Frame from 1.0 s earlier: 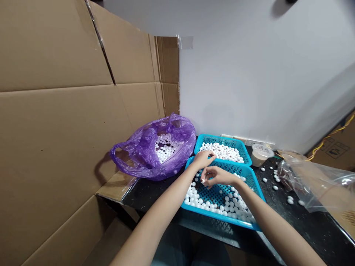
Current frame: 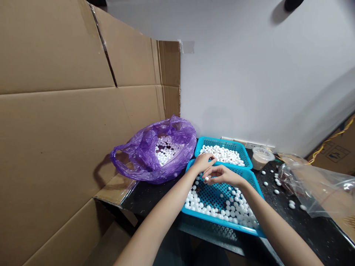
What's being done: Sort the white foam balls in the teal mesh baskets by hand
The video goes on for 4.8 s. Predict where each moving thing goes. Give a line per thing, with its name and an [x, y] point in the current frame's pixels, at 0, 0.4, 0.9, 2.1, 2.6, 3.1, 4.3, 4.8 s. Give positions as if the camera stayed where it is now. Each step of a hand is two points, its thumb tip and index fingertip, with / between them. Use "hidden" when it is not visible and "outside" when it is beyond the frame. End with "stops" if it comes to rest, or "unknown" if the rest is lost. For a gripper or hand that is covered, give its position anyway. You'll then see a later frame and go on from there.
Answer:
white foam ball: [207, 179] [206, 180] [207, 181] [211, 170] [211, 170] [211, 169] [209, 165] hidden
right hand: [210, 182]/[204, 178] [211, 182]/[206, 180] [210, 184]/[204, 181] [213, 173]/[210, 168] [213, 171]/[212, 168] [213, 172]/[210, 164] [212, 166]/[210, 165] [202, 197]/[200, 194]

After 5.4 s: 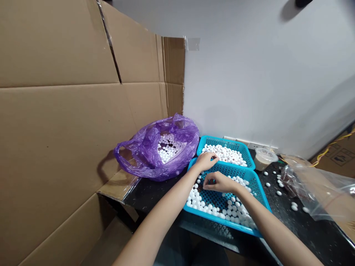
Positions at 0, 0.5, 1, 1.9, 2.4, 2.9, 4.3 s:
right hand: [205, 187]/[203, 188] [202, 192]/[200, 192] [205, 191]/[202, 189] [203, 187]/[202, 187] [204, 190]/[202, 188] [206, 189]/[203, 188] [207, 198]/[205, 198]

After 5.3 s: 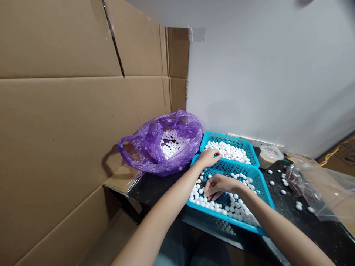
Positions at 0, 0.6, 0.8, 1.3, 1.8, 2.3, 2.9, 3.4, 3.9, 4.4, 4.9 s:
white foam ball: hidden hidden hidden hidden hidden [205, 195] [212, 176] [239, 156] hidden hidden hidden
right hand: [206, 194]/[206, 194] [206, 196]/[207, 192] [206, 196]/[209, 189] [206, 198]/[212, 186] [204, 197]/[212, 185] [204, 197]/[207, 192] [216, 182]/[212, 180] [237, 148]/[236, 149] [220, 161]/[217, 164] [212, 180]/[210, 181] [209, 177]/[208, 178]

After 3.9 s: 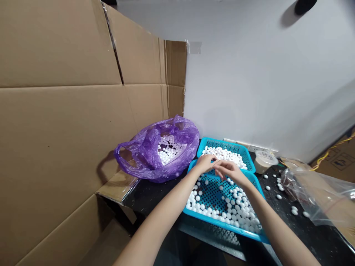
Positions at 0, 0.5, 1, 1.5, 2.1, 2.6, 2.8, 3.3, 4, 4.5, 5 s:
white foam ball: hidden hidden hidden hidden [198, 198] [198, 198] [198, 198] [198, 198] [198, 198] [198, 198] [201, 192]
right hand: [217, 166]/[214, 170] [209, 187]/[208, 187] [206, 184]/[205, 185] [206, 186]/[207, 186] [199, 195]/[200, 197] [197, 196]/[200, 197] [198, 195]/[201, 198] [198, 195]/[201, 197] [198, 199]/[201, 199] [199, 198]/[201, 199] [200, 192]/[202, 193]

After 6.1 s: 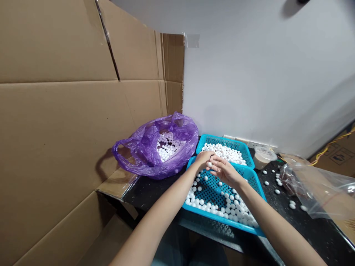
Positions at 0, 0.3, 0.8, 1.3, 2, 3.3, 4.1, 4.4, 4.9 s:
white foam ball: [209, 164] [213, 163] [213, 164] [214, 162] [235, 154] hidden hidden hidden hidden
right hand: [213, 162]/[210, 162] [215, 161]/[211, 160] [215, 162]/[212, 161] [216, 160]/[214, 158] [236, 148]/[236, 146] [203, 190]/[203, 189] [205, 201]/[206, 201] stops

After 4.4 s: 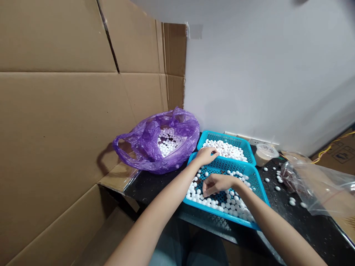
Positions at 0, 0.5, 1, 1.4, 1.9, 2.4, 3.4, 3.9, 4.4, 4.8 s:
white foam ball: hidden hidden hidden hidden hidden hidden [203, 195] [203, 173] [203, 169] [207, 166]
right hand: [205, 197]/[205, 196] [205, 196]/[205, 196] [204, 196]/[205, 196] [204, 196]/[205, 196] [204, 197]/[205, 195] [203, 198]/[205, 196] [206, 198]/[203, 194] [208, 179]/[200, 172] [207, 171]/[200, 168] [210, 167]/[206, 160]

